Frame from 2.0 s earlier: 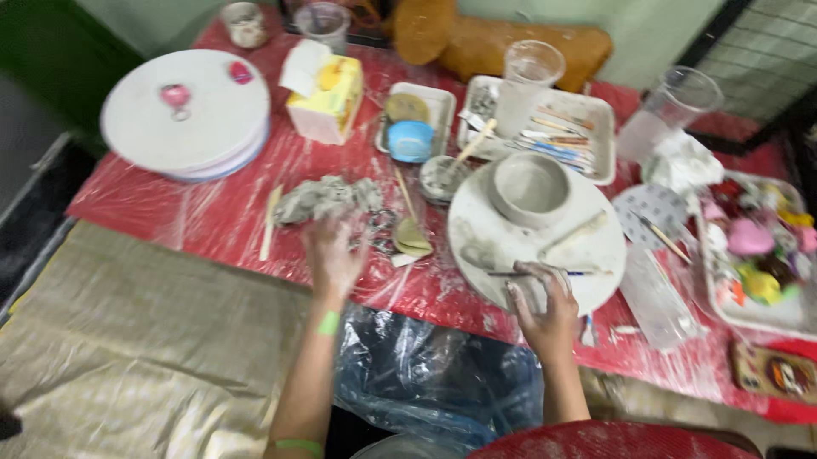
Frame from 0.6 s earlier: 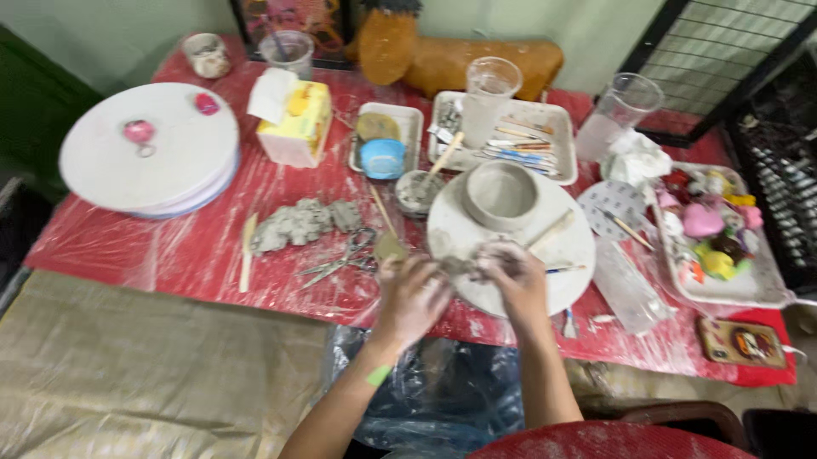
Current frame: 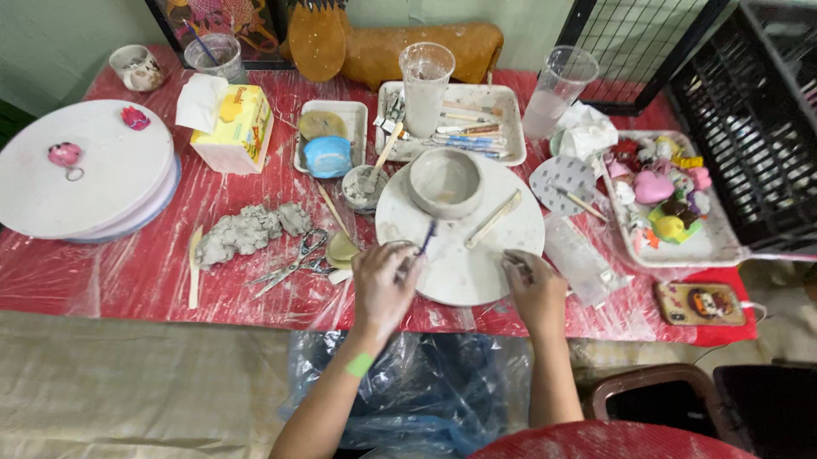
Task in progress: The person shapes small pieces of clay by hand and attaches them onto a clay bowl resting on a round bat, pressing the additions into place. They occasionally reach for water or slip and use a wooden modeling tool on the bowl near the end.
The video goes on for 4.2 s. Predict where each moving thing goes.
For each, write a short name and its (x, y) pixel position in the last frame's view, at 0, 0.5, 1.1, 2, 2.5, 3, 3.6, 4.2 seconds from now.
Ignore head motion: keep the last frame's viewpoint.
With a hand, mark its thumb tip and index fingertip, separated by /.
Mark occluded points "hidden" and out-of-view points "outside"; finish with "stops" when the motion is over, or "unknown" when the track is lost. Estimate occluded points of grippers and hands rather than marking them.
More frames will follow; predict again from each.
thin dark blue paintbrush: (426, 241) (438, 224) (223, 269) (306, 208) (416, 80) stops
small piece of gray clay: (517, 265) (465, 237) (467, 235) (470, 234) (480, 255) (415, 271) (355, 293) (499, 237)
left hand: (423, 259)/(417, 252) (437, 253)/(437, 246) (257, 280)/(247, 276) (296, 226)/(291, 216) (410, 55)/(420, 17) (416, 141)/(418, 89) (340, 303)/(341, 290) (244, 226)/(233, 221)
right hand: (510, 265)/(513, 252) (465, 229)/(458, 212) (286, 209)/(288, 199) (463, 234)/(476, 233) (465, 251)/(473, 248) (407, 268)/(401, 268) (372, 305)/(360, 292) (487, 239)/(497, 227)

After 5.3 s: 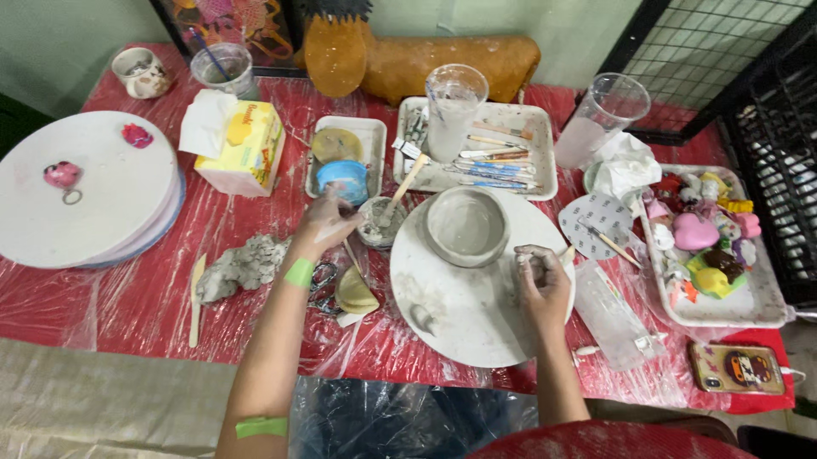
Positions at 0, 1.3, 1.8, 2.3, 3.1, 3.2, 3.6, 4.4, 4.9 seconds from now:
small piece of gray clay: (535, 266) (527, 280) (529, 279) (545, 254) (517, 309) (516, 298) (513, 304) (450, 339) (456, 350)
small rounded clay figure: (423, 317) (423, 317) (423, 317) (423, 317) (415, 310) (421, 298) (430, 288) (436, 294) (436, 294)
left hand: (365, 214)/(342, 179) (488, 257)/(476, 235) (449, 266)/(448, 231) (391, 270)/(389, 245) (424, 314)/(429, 272) (428, 303)/(434, 261) (441, 300)/(432, 254) (433, 361)/(429, 333) (450, 369)/(447, 351)
right hand: (523, 260)/(523, 252) (521, 270)/(521, 265) (522, 269)/(521, 264) (548, 250)/(550, 238) (511, 300)/(506, 291) (513, 300)/(505, 287) (506, 300)/(503, 289) (451, 336)/(460, 325) (468, 340)/(462, 341)

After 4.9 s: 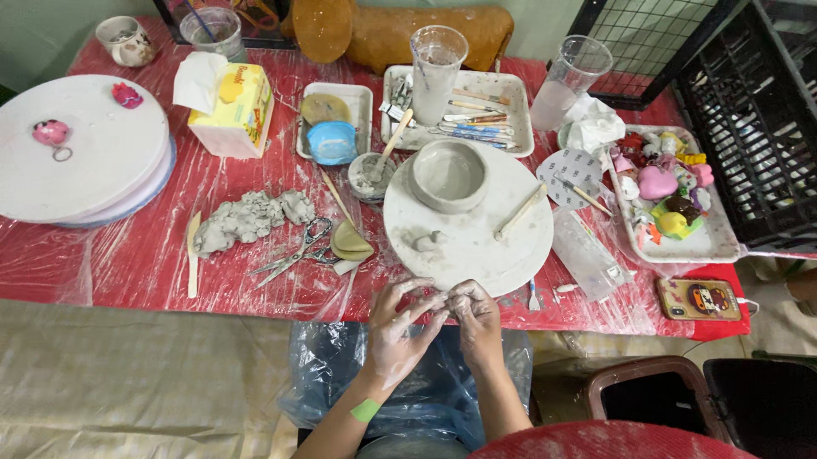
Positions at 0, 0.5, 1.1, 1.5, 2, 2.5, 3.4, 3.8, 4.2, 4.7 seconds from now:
small piece of gray clay: (447, 301) (440, 306) (439, 313) (442, 313) (448, 314) (446, 319) (476, 263) (486, 274) (467, 273) (465, 274)
left hand: (442, 314)/(440, 295) (437, 321)/(433, 298) (436, 321)/(435, 306) (438, 322)/(436, 308) (441, 327)/(441, 310) (445, 329)/(440, 319) (449, 317)/(446, 290) (458, 305)/(456, 280) (459, 294)/(458, 270) (456, 293)/(455, 269)
right hand: (458, 295)/(452, 298) (449, 310)/(445, 305) (447, 321)/(438, 313) (451, 318)/(444, 313) (451, 323)/(446, 317) (454, 324)/(445, 323) (476, 270)/(472, 260) (499, 290)/(487, 268) (481, 291)/(472, 270) (484, 286)/(474, 274)

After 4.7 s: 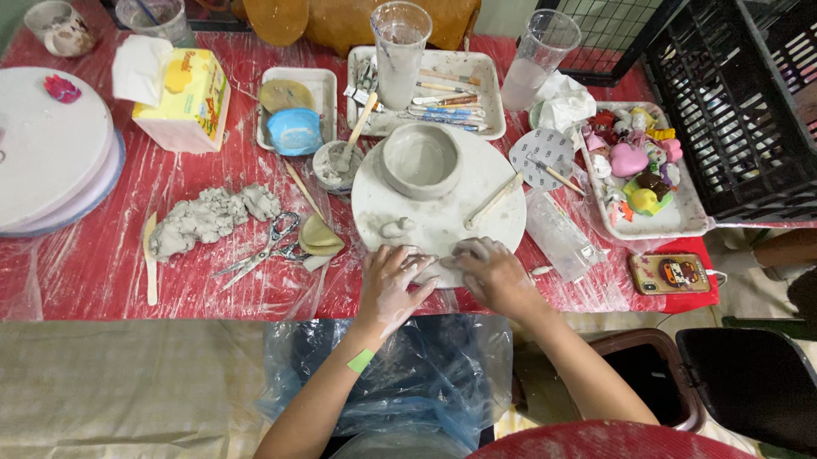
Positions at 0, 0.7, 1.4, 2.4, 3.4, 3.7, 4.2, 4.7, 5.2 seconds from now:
small piece of gray clay: (443, 261) (434, 256) (445, 258) (445, 281) (450, 296) (446, 295) (441, 288) (319, 298) (340, 270)
folded olive-yellow sponge: (319, 236) (319, 236) (319, 236) (319, 236) (319, 236) (319, 236) (319, 236) (319, 236) (390, 258)
left hand: (435, 281)/(433, 257) (433, 272)/(434, 254) (442, 272)/(441, 256) (436, 287)/(439, 285) (443, 305)/(443, 292) (442, 303)/(436, 290) (436, 302)/(434, 285) (323, 307)/(315, 293) (345, 285)/(338, 271)
right hand: (463, 272)/(453, 261) (449, 270)/(447, 251) (457, 267)/(455, 253) (456, 288)/(451, 276) (455, 299)/(454, 291) (454, 297)/(448, 288) (448, 294)/(446, 289) (353, 275)/(348, 249) (413, 261)/(414, 243)

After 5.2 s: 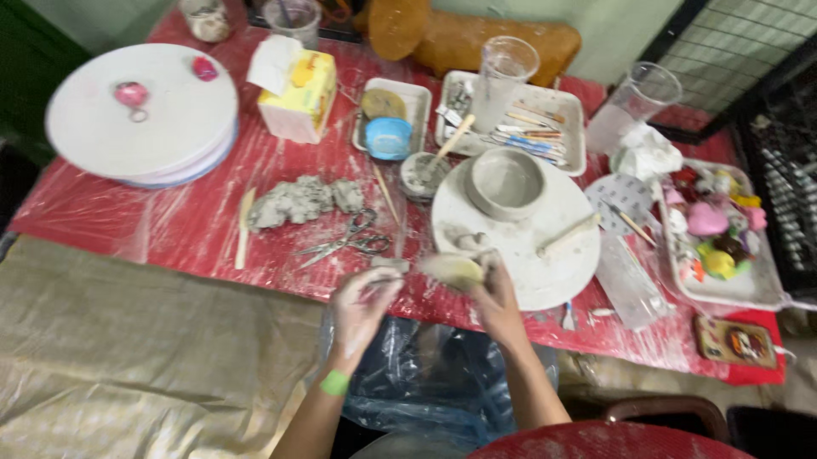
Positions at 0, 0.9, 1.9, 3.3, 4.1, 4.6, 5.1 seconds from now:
small piece of gray clay: (394, 272) (468, 285) (472, 280) (471, 294) (477, 301) (471, 298) (434, 300)
folded olive-yellow sponge: (453, 269) (515, 306) (526, 292) (505, 315) (520, 307) (507, 306) (485, 298)
left hand: (397, 286)/(393, 272) (476, 306)/(469, 293) (483, 308)/(479, 282) (466, 301)/(479, 289) (464, 300)/(478, 290) (462, 301)/(480, 293) (435, 312)/(435, 293)
right hand: (465, 277)/(470, 261) (513, 323)/(520, 307) (522, 300)/(533, 294) (497, 326)/(505, 315) (511, 313)/(513, 293) (511, 325)/(501, 312) (477, 296)/(478, 280)

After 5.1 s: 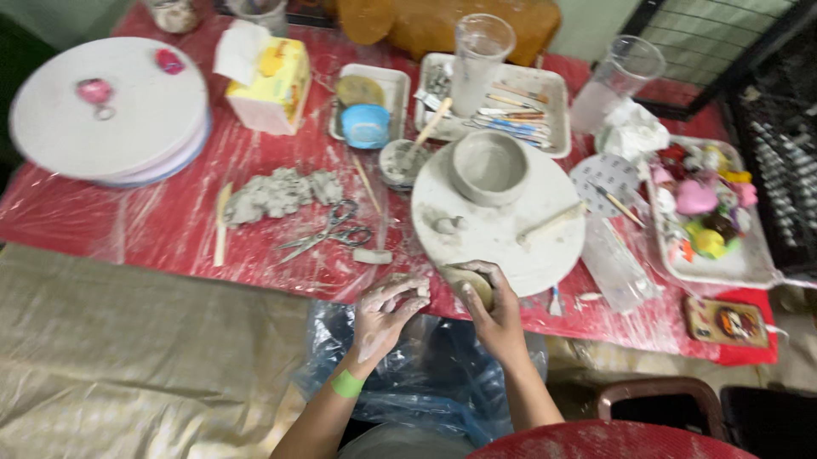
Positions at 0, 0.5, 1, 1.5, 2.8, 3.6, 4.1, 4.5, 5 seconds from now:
small piece of gray clay: (421, 289) (325, 285) (332, 283) (402, 292) hidden hidden hidden hidden hidden
small rounded clay figure: (448, 226) (448, 226) (448, 226) (448, 226) (448, 226) (444, 226) (442, 225) (444, 227) (465, 263)
folded olive-yellow sponge: (468, 286) (336, 206) (343, 215) stops
light blue handled modeling tool: (555, 298) (555, 298) (555, 298) (555, 298) (561, 289) (525, 244) (521, 242) (553, 234) (512, 231)
left hand: (422, 301)/(422, 282) (326, 286)/(314, 270) (333, 289)/(325, 271) (401, 302)/(402, 282) (473, 278)/(475, 263) (446, 239)/(441, 217) (449, 237)/(444, 215) (446, 240)/(438, 216) (459, 279)/(448, 270)
right hand: (464, 284)/(464, 267) (338, 208)/(332, 192) (443, 279)/(439, 264) (464, 298)/(464, 285) (555, 296)/(574, 280) (489, 243)/(499, 236) (488, 240)/(497, 234) (519, 244)/(529, 230) (465, 278)/(469, 260)

